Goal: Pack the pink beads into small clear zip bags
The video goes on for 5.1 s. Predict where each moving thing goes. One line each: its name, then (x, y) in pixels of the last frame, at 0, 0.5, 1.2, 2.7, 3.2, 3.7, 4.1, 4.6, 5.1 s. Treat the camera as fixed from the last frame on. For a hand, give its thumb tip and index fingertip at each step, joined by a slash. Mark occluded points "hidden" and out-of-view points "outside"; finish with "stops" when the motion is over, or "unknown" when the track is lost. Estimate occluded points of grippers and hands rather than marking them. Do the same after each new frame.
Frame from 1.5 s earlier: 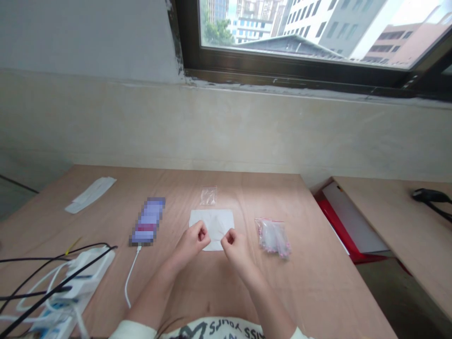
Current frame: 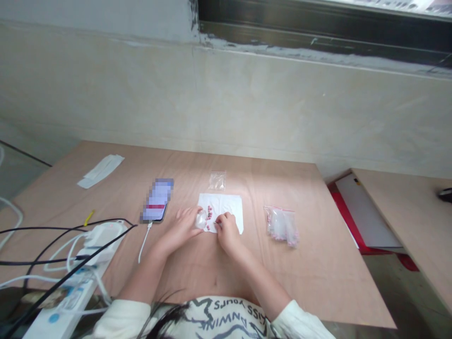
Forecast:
left hand: (202, 230)/(204, 212) (202, 225)/(204, 208) (200, 228)/(203, 212) (197, 225)/(201, 211) (201, 221)/(202, 207) (200, 222)/(201, 208) (204, 225)/(204, 209) (209, 226)/(209, 211) (215, 227)/(209, 209)
right hand: (218, 225)/(214, 225) (213, 227)/(211, 226) (212, 227)/(209, 225) (213, 210)/(209, 209) (210, 209)/(206, 207) (215, 208)/(210, 209) (217, 209)/(215, 210) (217, 212)/(216, 213) (218, 222)/(216, 222)

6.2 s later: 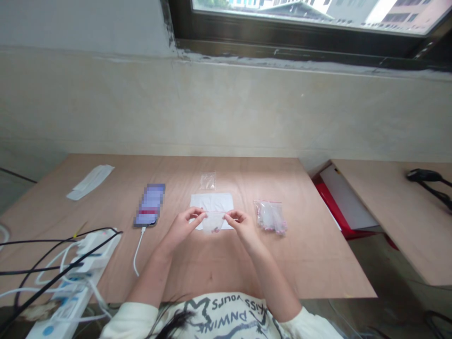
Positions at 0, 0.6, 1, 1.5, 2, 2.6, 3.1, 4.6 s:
left hand: (206, 215)/(207, 216) (211, 213)/(212, 217) (211, 220)/(211, 222) (214, 218)/(214, 222) (215, 220)/(215, 223) (214, 214)/(214, 219) (217, 220)/(217, 226) (209, 214)/(210, 217)

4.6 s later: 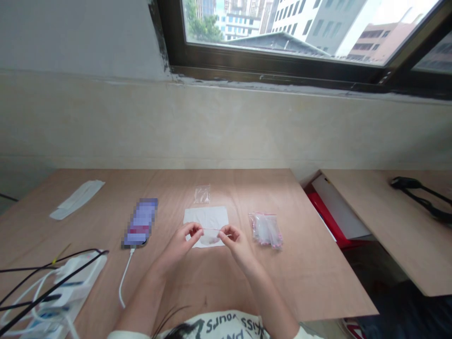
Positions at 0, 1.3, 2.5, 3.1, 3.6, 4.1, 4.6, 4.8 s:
small clear zip bag: (211, 236) (247, 237) (278, 237) stops
small clear zip bag: (202, 194) (202, 194) (211, 220) (212, 260) (210, 243) (205, 243) (203, 235) (205, 239)
left hand: (203, 231)/(203, 234) (201, 231)/(203, 236) (207, 217)/(211, 214) (201, 242)/(205, 237) (207, 247)/(202, 252) (206, 257)/(205, 263) (208, 248)/(207, 251) (209, 251)/(207, 254)
right hand: (220, 233)/(221, 236) (250, 231)/(250, 235) (230, 229)/(228, 229) (219, 252)/(217, 250) (218, 242)/(221, 243) (204, 251)/(207, 261) (205, 244)/(207, 250) (206, 247)/(207, 254)

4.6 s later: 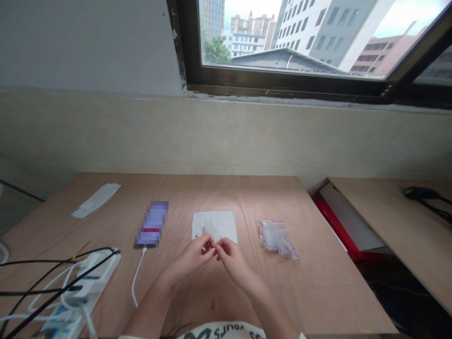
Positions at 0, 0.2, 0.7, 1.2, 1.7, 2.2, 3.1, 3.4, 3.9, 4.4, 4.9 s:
small clear zip bag: (213, 234) (215, 239) (214, 236) (213, 238) (213, 236) (214, 239) (213, 250) (214, 246) (203, 243) (190, 237) (190, 235)
left hand: (217, 248)/(216, 252) (218, 251)/(216, 255) (216, 247)/(216, 248) (217, 252)/(214, 253) (216, 247)/(215, 249) (217, 247)/(214, 251) (205, 252)/(219, 236) (207, 249)/(220, 237) (206, 257)/(204, 235) (194, 248)/(192, 231) (196, 245)/(194, 230)
right hand: (214, 245)/(216, 251) (215, 248)/(216, 255) (214, 245)/(216, 253) (213, 248)/(216, 257) (212, 244)/(213, 250) (216, 247)/(213, 255) (222, 253)/(222, 262) (222, 249)/(224, 257) (217, 237)/(216, 244) (209, 231)/(201, 228) (206, 228)/(204, 229)

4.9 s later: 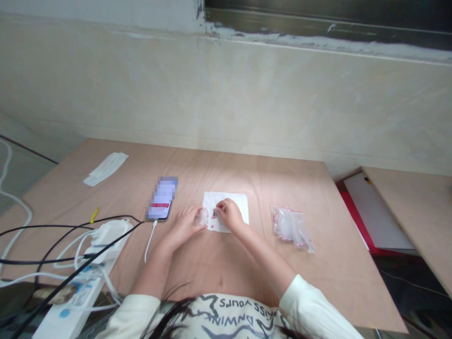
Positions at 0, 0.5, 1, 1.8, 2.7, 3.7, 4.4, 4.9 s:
right hand: (216, 209)/(214, 210) (215, 229)/(212, 228) (210, 221)/(210, 221) (219, 215)/(216, 216) (217, 213)/(215, 213) (214, 211)/(210, 208) (213, 212)/(211, 210) (212, 214)/(211, 214)

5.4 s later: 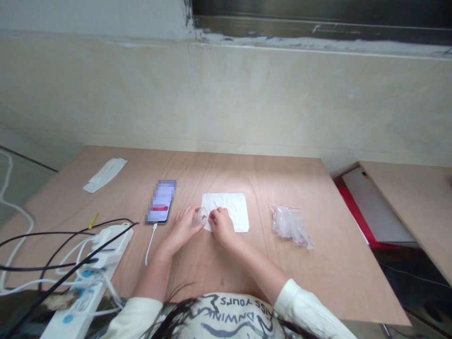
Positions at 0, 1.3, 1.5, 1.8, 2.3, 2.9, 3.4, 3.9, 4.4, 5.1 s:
small clear zip bag: (202, 217) (228, 226) (230, 230) (231, 242) (232, 239) (231, 242) (234, 238) (233, 244) (294, 226) (297, 227)
left hand: (203, 223)/(202, 210) (223, 223)/(223, 221) (223, 225)/(222, 228) (224, 233)/(222, 237) (230, 231)/(227, 237) (229, 235)/(229, 239) (231, 231)/(229, 235) (225, 230)/(228, 231) (204, 231)/(205, 230) (200, 241)/(200, 246)
right hand: (213, 219)/(209, 220) (240, 225)/(237, 224) (242, 227)/(242, 221) (242, 233)/(243, 230) (239, 233)/(240, 235) (237, 236)/(238, 238) (242, 232)/(245, 236) (244, 237)/(244, 242) (311, 221)/(312, 223) (273, 247)/(269, 252)

